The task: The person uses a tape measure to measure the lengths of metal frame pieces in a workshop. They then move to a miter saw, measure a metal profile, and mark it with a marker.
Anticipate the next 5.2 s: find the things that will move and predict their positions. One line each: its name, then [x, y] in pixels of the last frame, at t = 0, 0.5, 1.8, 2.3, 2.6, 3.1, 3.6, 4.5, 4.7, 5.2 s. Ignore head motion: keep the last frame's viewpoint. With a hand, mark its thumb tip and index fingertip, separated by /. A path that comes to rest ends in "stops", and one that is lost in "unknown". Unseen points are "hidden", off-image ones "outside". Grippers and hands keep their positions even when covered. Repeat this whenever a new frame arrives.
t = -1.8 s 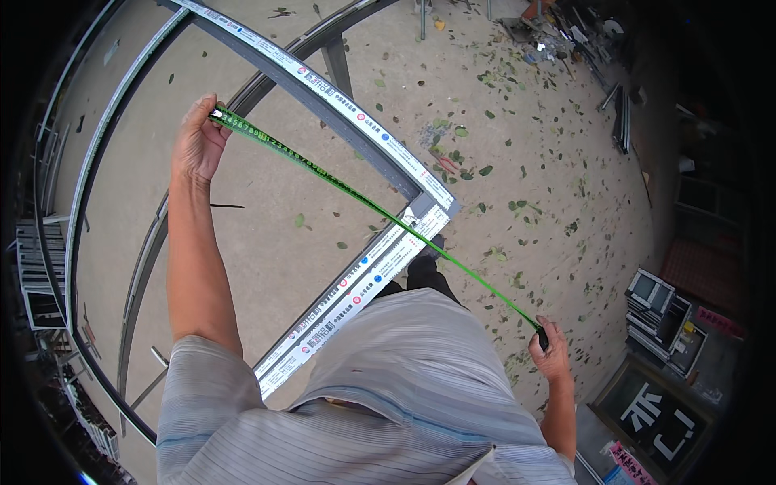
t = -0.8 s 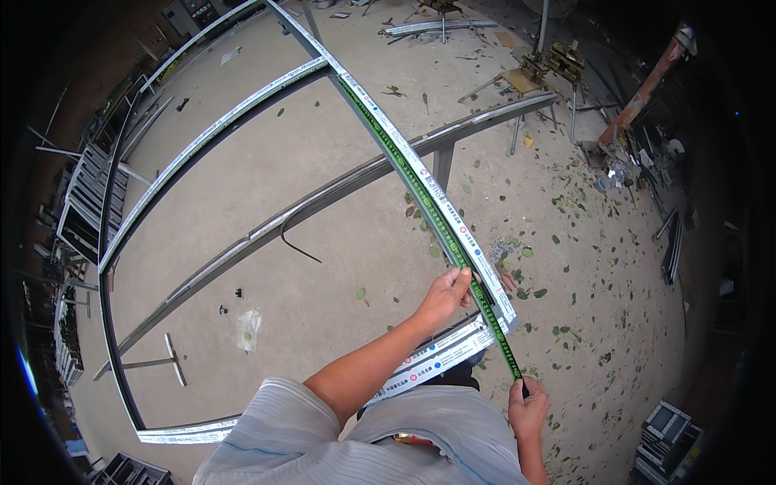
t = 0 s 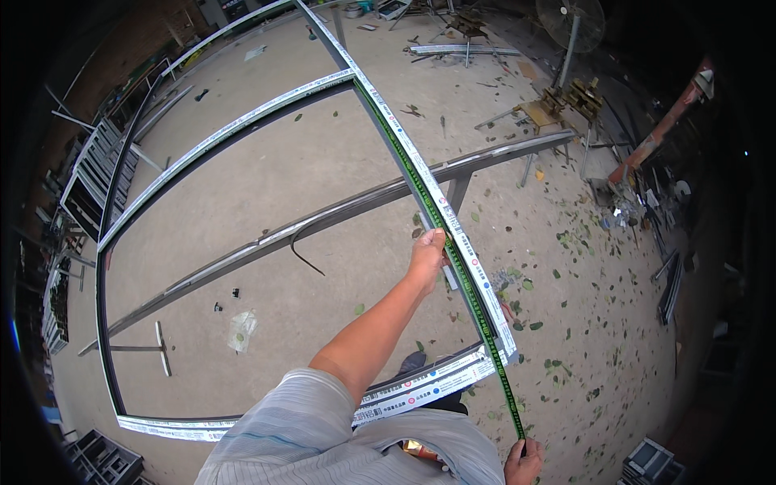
tape measure with green blade and black case: [452, 250] [455, 251] [464, 274] [470, 288] [471, 287] [471, 289] [470, 288] [458, 286] [471, 289] [471, 289]
right hand: [519, 441]/[523, 438] [519, 426]/[520, 426] [520, 416]/[522, 416] stops

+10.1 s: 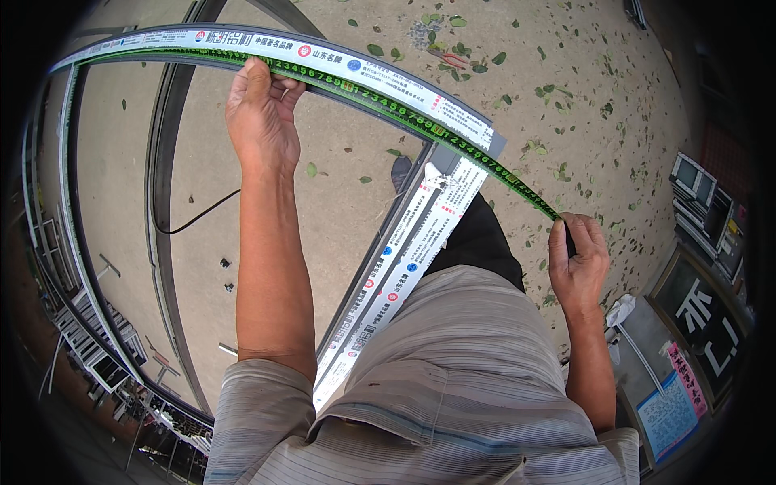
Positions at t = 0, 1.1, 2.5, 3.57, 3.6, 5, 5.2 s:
tape measure with green blade and black case: [347, 86] [344, 82] [252, 251] [244, 349] [244, 351] [263, 410] [260, 429]
left hand: [253, 57]/[270, 60] [256, 57]/[275, 62] [318, 335]/[316, 324] [293, 412]/[288, 399] [292, 413]/[287, 401] [242, 415]/[245, 404] [240, 418]/[243, 410]
right hand: [559, 224]/[563, 216] [559, 221]/[563, 215] [497, 317]/[500, 310] [394, 410]/[404, 398] [392, 411]/[403, 399] [353, 464]/[359, 460] [347, 467]/[353, 463]

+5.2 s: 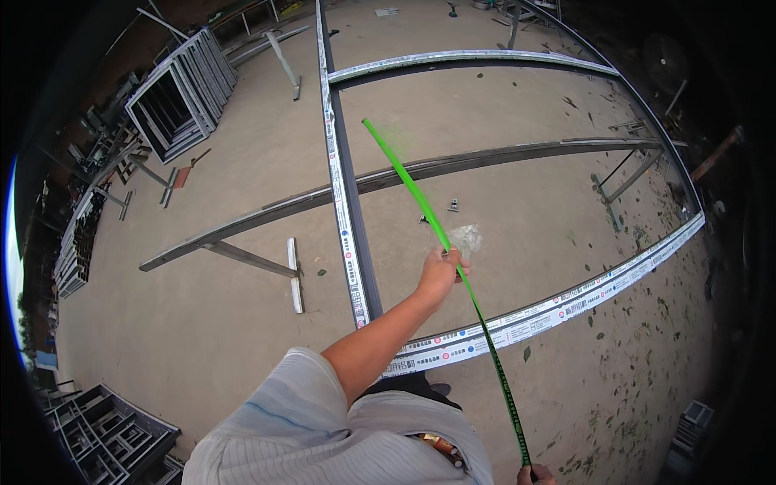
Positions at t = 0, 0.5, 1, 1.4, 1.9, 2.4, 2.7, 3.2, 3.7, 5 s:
tape measure with green blade and black case: [470, 289] [421, 323] [405, 320] [381, 263] [377, 243] [373, 236] [376, 246] [378, 281] [380, 288] [379, 291]
left hand: [456, 245]/[457, 249] [416, 270]/[402, 247] [399, 275]/[409, 252] [374, 239]/[383, 234] [370, 216]/[372, 215] [366, 210]/[368, 208] [371, 206]/[372, 205] [365, 193]/[366, 194] [363, 190]/[365, 192] [361, 188]/[361, 190]
right hand: [526, 467]/[525, 468] outside outside [404, 466]/[405, 467] [410, 449]/[409, 453] [414, 444]/[415, 446] [412, 443]/[415, 444] stops

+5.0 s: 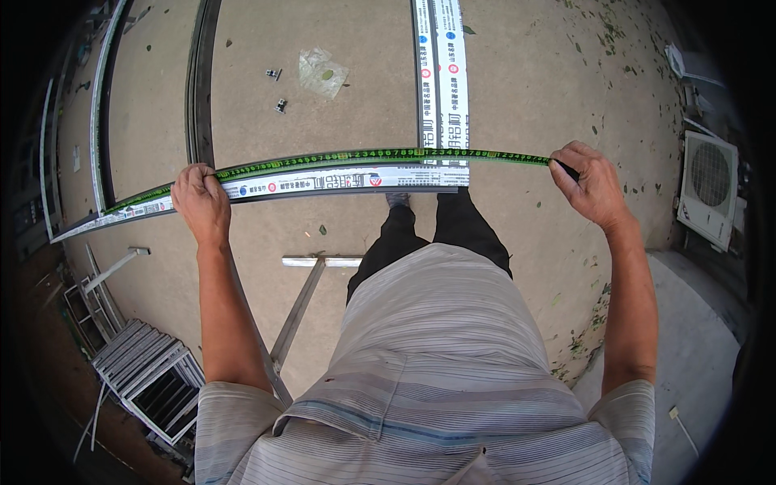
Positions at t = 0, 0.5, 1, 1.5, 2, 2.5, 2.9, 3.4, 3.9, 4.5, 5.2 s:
tape measure with green blade and black case: [333, 156] [335, 156] [336, 156] [338, 156] [339, 155] [338, 156] [336, 156] [283, 163] [271, 163] [270, 165] [330, 160]
left hand: [204, 174]/[208, 174] [204, 174]/[208, 174] [204, 174]/[208, 173] [204, 174]/[207, 173] [203, 174]/[207, 173] [203, 175]/[207, 173] [205, 175]/[208, 172] [219, 169]/[221, 166] [223, 170]/[225, 168] [222, 169]/[223, 168] [203, 174]/[207, 173]

